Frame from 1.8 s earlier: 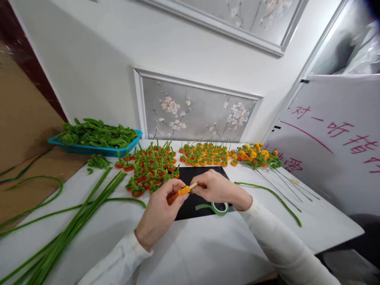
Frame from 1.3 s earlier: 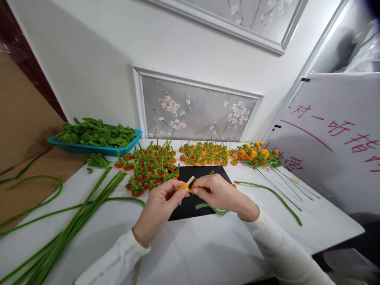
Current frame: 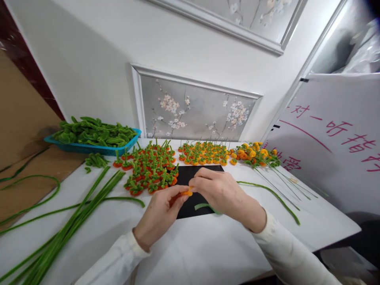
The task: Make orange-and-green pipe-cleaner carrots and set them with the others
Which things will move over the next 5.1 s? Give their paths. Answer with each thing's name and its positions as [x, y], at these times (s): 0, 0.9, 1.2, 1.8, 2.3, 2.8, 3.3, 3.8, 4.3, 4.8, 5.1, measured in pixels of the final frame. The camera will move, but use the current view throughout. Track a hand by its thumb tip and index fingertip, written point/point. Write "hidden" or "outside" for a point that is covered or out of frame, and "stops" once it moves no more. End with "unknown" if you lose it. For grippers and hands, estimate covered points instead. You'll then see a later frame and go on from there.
orange pipe cleaner: [186, 193] [179, 188] [182, 190] [182, 191] [180, 186] [181, 185] [184, 195] [177, 182] [179, 184] [188, 175] [193, 158]
thin wooden stick: [191, 188] [187, 181] [190, 185] [192, 188] [185, 178] [184, 181] [191, 192] [182, 177] [181, 181] [192, 171] hidden
left hand: [187, 195]/[193, 192] [184, 190]/[188, 180] [182, 192]/[190, 185] [185, 193]/[191, 189] [187, 190]/[187, 176] [183, 185]/[188, 180] [186, 195]/[186, 200] [180, 184]/[182, 176] [179, 185]/[183, 182] [189, 177]/[193, 174] [198, 161]/[196, 154]
right hand: [196, 186]/[190, 188] [195, 191]/[197, 197] [197, 196]/[194, 201] [191, 180]/[191, 186] [192, 187]/[195, 193] [201, 192]/[193, 196] [188, 184]/[187, 189] [189, 186]/[193, 196] [191, 187]/[189, 191] [195, 167]/[198, 175] [203, 159]/[202, 167]

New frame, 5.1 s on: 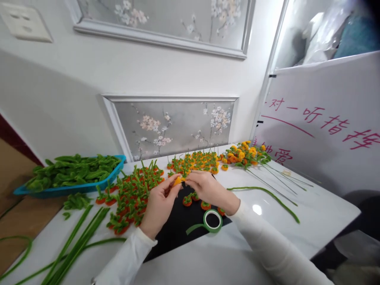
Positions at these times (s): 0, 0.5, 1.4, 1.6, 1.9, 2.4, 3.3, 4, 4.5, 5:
left hand: [182, 184]/[181, 176] [187, 183]/[187, 180] [187, 186]/[185, 178] [187, 183]/[187, 179] [187, 182]/[188, 180] [185, 184]/[185, 180] [183, 185]/[184, 182] [177, 186]/[183, 185] [177, 189]/[180, 187] [177, 188]/[179, 183]
right hand: [187, 181]/[189, 188] [189, 183]/[188, 184] [190, 177]/[188, 182] [189, 177]/[186, 181] [188, 173]/[184, 173] [184, 176]/[181, 177] [194, 172]/[190, 174] [191, 181]/[185, 181] [196, 182]/[183, 183] [196, 183]/[185, 183]

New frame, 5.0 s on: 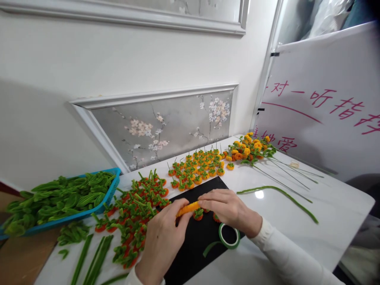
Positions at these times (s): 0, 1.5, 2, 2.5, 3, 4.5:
orange pipe cleaner: [188, 208] [195, 213] [198, 216] [200, 214] [200, 211] [183, 213]
thin wooden stick: hidden [145, 243] [154, 242] [151, 252] [155, 241] [224, 183]
left hand: [189, 211]/[189, 203] [197, 217]/[201, 214] [199, 219]/[201, 208] [199, 216]/[200, 219] [199, 213]/[203, 213] [195, 213]/[193, 210]
right hand: [211, 204]/[197, 207] [202, 208]/[200, 212] [203, 216]/[207, 224] [202, 213]/[210, 223] [205, 208]/[211, 218] [241, 179]/[240, 186]

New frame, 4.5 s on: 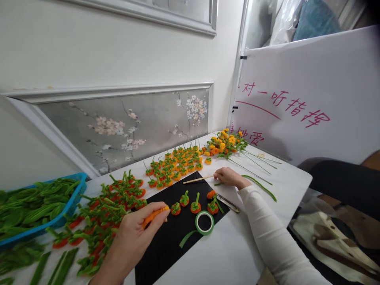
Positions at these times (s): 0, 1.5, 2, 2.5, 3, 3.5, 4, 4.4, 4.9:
orange pipe cleaner: [155, 215] [158, 216] [147, 215] [152, 214] [155, 216] [161, 218] [165, 217] [165, 215] [168, 217]
thin wooden stick: [198, 180] [183, 191] stops
long green pipe cleaner: [259, 184] [219, 165] [190, 199] [189, 200] [187, 202] [182, 210] [183, 207] [183, 206] [213, 238]
left hand: [167, 213]/[167, 210] [169, 212]/[173, 213] [161, 210]/[162, 206] [164, 212]/[165, 207] [167, 213]/[168, 208] [172, 217]/[175, 211] [172, 223]/[172, 204] [168, 217]/[171, 211] [172, 218]/[176, 212]
right hand: [216, 175]/[216, 181] [222, 168]/[217, 169] [196, 196]/[192, 201] [194, 197]/[190, 202] [192, 199]/[187, 205] [189, 206]/[185, 212] [189, 204]/[185, 209] [190, 202]/[186, 208] [188, 206]/[179, 207]

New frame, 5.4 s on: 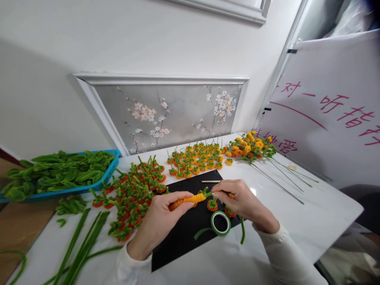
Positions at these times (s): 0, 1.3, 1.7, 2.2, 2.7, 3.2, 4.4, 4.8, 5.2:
orange pipe cleaner: [188, 199] [190, 199] [190, 202] [196, 195] [195, 197] [192, 200] [196, 204] [195, 203] [186, 208]
long green pipe cleaner: [210, 194] [210, 193] [236, 234] [237, 223] [244, 237] [234, 235] [202, 200] [200, 200] [171, 229]
left hand: [192, 202]/[195, 197] [191, 202]/[194, 195] [194, 204]/[198, 197] [187, 201]/[190, 195] [188, 202]/[192, 195] [189, 203]/[195, 200] [198, 206]/[196, 218] [198, 203]/[195, 216] [190, 191]/[197, 200]
right hand: [214, 192]/[212, 197] [217, 191]/[213, 199] [211, 194]/[206, 199] [218, 187]/[209, 185] [216, 192]/[207, 191] [212, 192]/[203, 191] [210, 197]/[203, 203] [204, 200]/[193, 199] [202, 197]/[195, 199]

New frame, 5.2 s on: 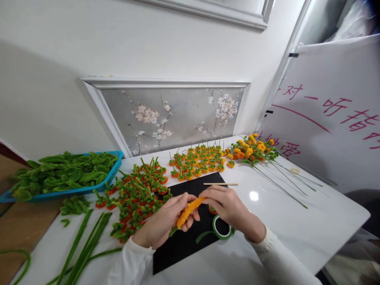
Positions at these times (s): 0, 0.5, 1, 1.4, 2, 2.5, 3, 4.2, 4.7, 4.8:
orange pipe cleaner: [189, 210] [189, 210] [191, 212] [192, 215] [181, 202] [196, 207] [186, 193] [181, 190] [185, 192] [187, 192]
long green pipe cleaner: [173, 231] [237, 234] [203, 198] [201, 200] [209, 187] [208, 185] [204, 180] [201, 180] [204, 180] [206, 181]
left hand: [192, 193]/[199, 202] [193, 193]/[200, 200] [200, 196]/[202, 209] [203, 199]/[202, 211] [185, 193]/[192, 186] [201, 204]/[204, 206] [184, 187]/[191, 188] [178, 184]/[184, 181] [183, 188]/[189, 186] [185, 189]/[191, 187]
right hand: [205, 199]/[197, 201] [203, 200]/[198, 203] [208, 193]/[205, 201] [206, 198]/[203, 207] [217, 196]/[208, 197] [217, 195]/[211, 196] [208, 203]/[205, 206] [212, 206]/[208, 209] [209, 209]/[204, 215] [208, 210]/[205, 216]

